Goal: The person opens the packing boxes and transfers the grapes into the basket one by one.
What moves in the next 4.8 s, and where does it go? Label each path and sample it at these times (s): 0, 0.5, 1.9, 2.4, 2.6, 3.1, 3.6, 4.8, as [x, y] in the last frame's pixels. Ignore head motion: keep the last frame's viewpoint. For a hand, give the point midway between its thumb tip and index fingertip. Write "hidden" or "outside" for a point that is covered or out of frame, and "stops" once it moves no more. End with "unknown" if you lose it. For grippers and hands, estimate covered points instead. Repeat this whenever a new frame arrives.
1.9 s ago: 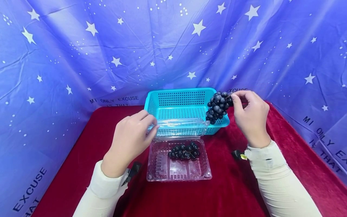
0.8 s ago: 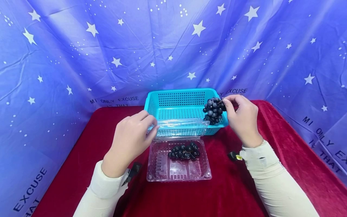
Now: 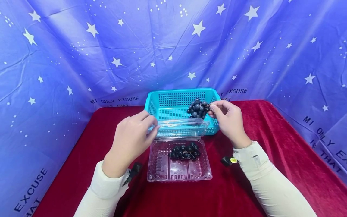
bunch of dark grapes: [198, 110] [201, 112] [205, 118] [201, 120] stops
right hand: [216, 106] [215, 109] [217, 116] [216, 118] stops

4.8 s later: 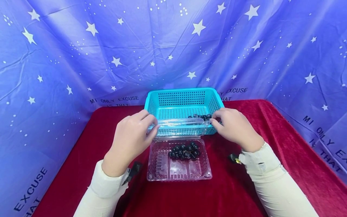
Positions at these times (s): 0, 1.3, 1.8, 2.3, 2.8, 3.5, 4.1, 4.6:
right hand: [217, 120] [214, 141] [210, 145] [208, 149] [207, 151] stops

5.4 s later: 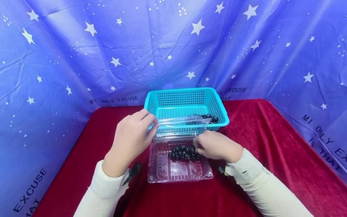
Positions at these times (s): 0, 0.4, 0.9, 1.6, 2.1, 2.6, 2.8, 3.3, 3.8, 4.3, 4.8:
bunch of black grapes: [184, 153] [184, 153] [184, 153] [186, 153] [189, 152] [191, 151] [192, 151] [193, 149] [194, 148] stops
right hand: [204, 152] [203, 151] [202, 150] [203, 149] [203, 147] [204, 146] [203, 145] [203, 144] [203, 143] [204, 142] [205, 141]

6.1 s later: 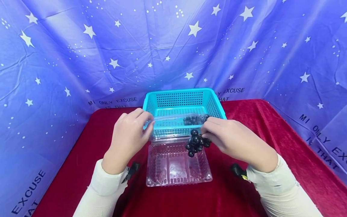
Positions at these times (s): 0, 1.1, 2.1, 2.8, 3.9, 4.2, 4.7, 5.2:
bunch of black grapes: [197, 143] [204, 138] [213, 132] [220, 126] [220, 116] [218, 115] [215, 112] [212, 112]
right hand: [210, 137] [217, 132] [228, 127] [237, 120] [237, 110] [234, 109] [230, 107] [225, 106]

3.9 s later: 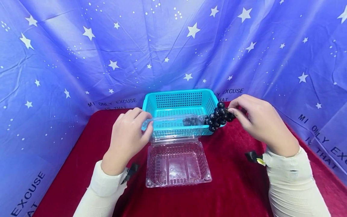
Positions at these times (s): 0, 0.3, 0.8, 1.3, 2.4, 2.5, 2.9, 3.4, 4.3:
bunch of black grapes: [219, 117] [217, 116] [214, 113] [211, 112] [206, 116] [206, 116] [205, 117] [204, 119] [204, 120]
right hand: [235, 110] [233, 109] [228, 107] [224, 106] [215, 112] [215, 112] [214, 112] [211, 117] [211, 118]

